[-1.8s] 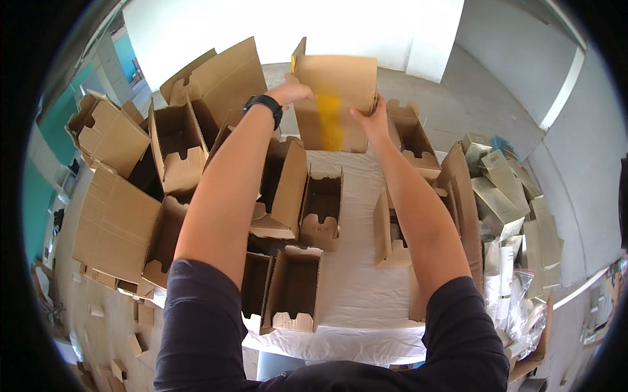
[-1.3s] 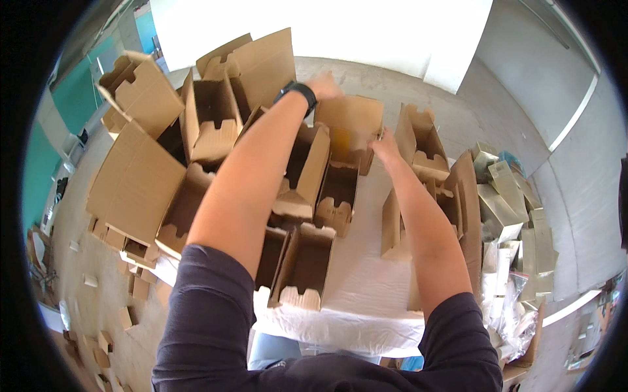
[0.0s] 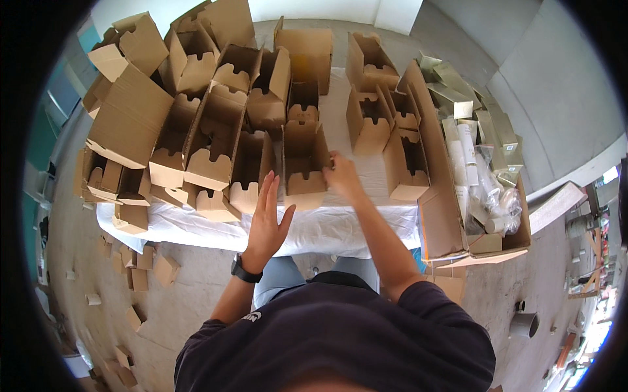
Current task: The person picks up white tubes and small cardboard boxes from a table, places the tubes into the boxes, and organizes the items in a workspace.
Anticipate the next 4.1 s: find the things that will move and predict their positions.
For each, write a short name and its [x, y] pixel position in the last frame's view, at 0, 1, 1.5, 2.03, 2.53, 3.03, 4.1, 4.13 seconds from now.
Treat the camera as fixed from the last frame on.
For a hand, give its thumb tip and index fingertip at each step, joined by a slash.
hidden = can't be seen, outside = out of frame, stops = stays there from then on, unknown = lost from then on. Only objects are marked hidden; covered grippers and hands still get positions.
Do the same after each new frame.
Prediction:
small cardboard box with tabbed flaps: [305, 164] [333, 180] [331, 180] [338, 183] [334, 183] stops
white tube bottle with gold band: [467, 152] [467, 152] [467, 152] [467, 152] [467, 152] [462, 150] [497, 156] [484, 161]
left hand: [291, 207]/[277, 177] [313, 196]/[299, 168] [316, 204]/[291, 167] [316, 208]/[290, 169] [314, 206]/[290, 168] [309, 206]/[284, 170] [318, 209]/[289, 172] [319, 209]/[289, 172]
right hand: [323, 169]/[327, 153] [370, 186]/[371, 177] [357, 194]/[367, 178] [373, 189]/[388, 177] [468, 152]/[471, 153] [459, 161]/[468, 155] [485, 158]/[487, 137] [468, 161]/[475, 140]

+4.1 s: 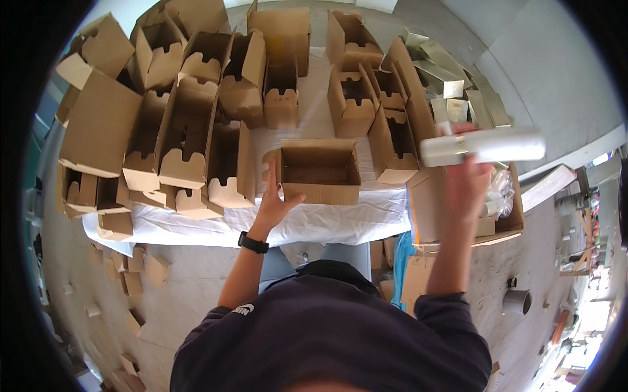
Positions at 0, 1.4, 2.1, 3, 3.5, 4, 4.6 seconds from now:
white tube bottle with gold band: [483, 147] [313, 174] [314, 180] [314, 180] [314, 180] [314, 180] hidden
left hand: [304, 197]/[271, 159] [305, 197]/[274, 159] [303, 197]/[273, 159] [302, 198]/[264, 166] [301, 196]/[261, 163] [289, 192]/[274, 157] [291, 175]/[273, 154]
right hand: [464, 146]/[471, 124] [328, 173]/[325, 152] [359, 177]/[355, 165] [354, 176]/[361, 142] [354, 172]/[351, 159] [359, 178]/[351, 160] [347, 172]/[354, 153]

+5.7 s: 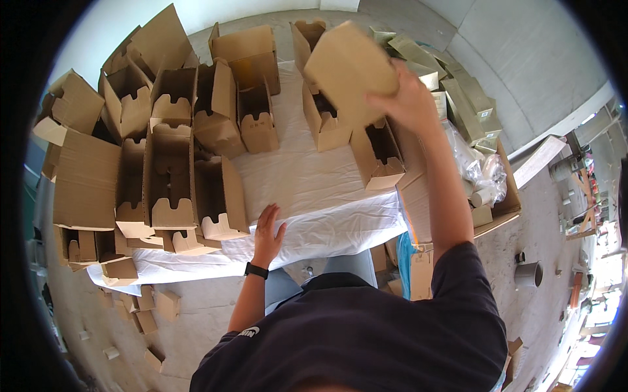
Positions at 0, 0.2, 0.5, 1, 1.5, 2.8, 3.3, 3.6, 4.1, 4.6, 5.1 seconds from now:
small cardboard box with tabbed flaps: [351, 74] [366, 56] [371, 65] stops
small cardboard box with tabbed flaps: [257, 117] [257, 117] [257, 117] [257, 117] [257, 117] [307, 179] [306, 193] [312, 194] [312, 191] stops
left hand: [284, 225]/[279, 208] [286, 223]/[280, 207] [285, 225]/[279, 208] [285, 224]/[280, 208] [286, 224]/[280, 207] [260, 203]/[258, 189] [252, 215]/[257, 206] [277, 219]/[271, 192] [301, 209]/[272, 171] [299, 202]/[270, 165] [277, 189]/[267, 166]
right hand: [368, 99]/[389, 64] [363, 64]/[391, 47] [365, 65]/[390, 49] [350, 62]/[379, 40] [356, 44]/[382, 27] [359, 184]/[349, 178] [348, 192]/[345, 179] [357, 187]/[358, 174] [344, 193]/[354, 173] stops

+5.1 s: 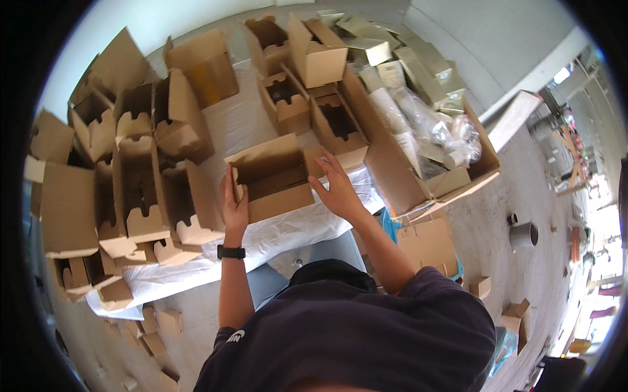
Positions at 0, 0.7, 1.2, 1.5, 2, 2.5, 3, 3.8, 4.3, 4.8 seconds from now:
white bottle in clear zip bag: [422, 116] [413, 116] [429, 85] [398, 135] [301, 136] [299, 133] [293, 150] [260, 176] [268, 183] [270, 181]
right hand: [313, 179]/[319, 159] [408, 125]/[422, 116] [424, 106]/[435, 99] [378, 147]/[389, 120] [280, 150]/[284, 129] [284, 153]/[288, 137] [285, 168]/[288, 147] [271, 186]/[262, 164] [280, 187]/[265, 174] [335, 153]/[329, 143]

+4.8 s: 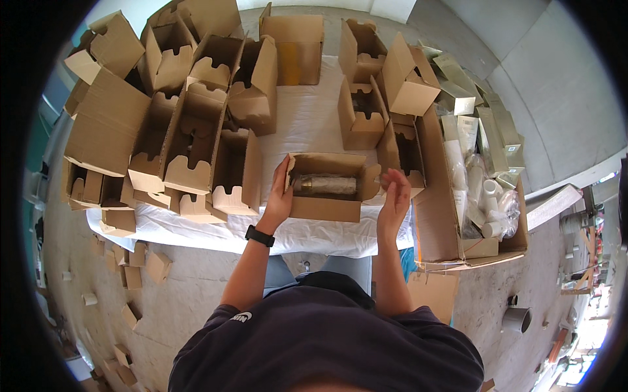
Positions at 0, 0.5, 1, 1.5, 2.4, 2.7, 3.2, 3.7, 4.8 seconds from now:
left hand: [291, 184]/[288, 155] [291, 183]/[287, 156] [291, 182]/[288, 155] [291, 183]/[288, 155] [290, 176]/[287, 158] [286, 174]/[283, 158] [287, 175]/[282, 156] [279, 171]/[278, 159] [270, 179]/[277, 161]
right hand: [394, 183]/[393, 171] [375, 193]/[379, 173] [358, 191]/[357, 176] [363, 188]/[369, 158] [364, 186]/[367, 157] [363, 185]/[367, 157] [365, 185]/[364, 164] [367, 190]/[361, 170] [347, 213]/[357, 176]

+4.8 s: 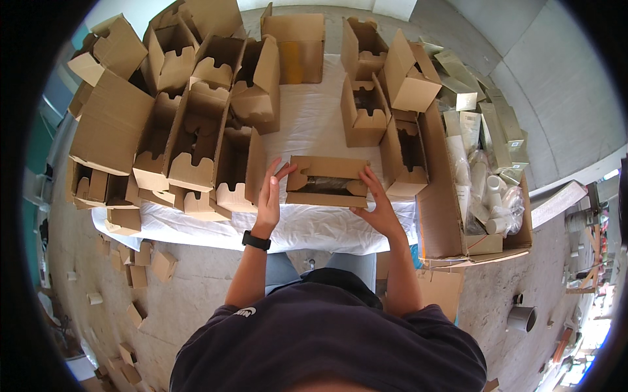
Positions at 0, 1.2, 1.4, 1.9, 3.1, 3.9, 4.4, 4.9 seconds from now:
small cardboard box with tabbed flaps: [328, 181] [329, 180] [327, 181] [342, 170] [360, 174] [371, 160] stops
white bottle in clear zip bag: [328, 182] [329, 179] hidden hidden [362, 175] [372, 160] stops
left hand: [273, 177]/[280, 158] [297, 193]/[284, 166] [297, 199]/[284, 174] [298, 199]/[288, 177] [295, 203]/[293, 188] [297, 204]/[294, 189] [298, 194]/[299, 186] [301, 193]/[301, 191]
right hand: [351, 210]/[360, 172] [353, 202]/[354, 152] [353, 205]/[343, 160] [357, 199]/[369, 164] [356, 206]/[375, 178] [352, 263]/[309, 210] [446, 339]/outside [294, 47]/[308, 37]

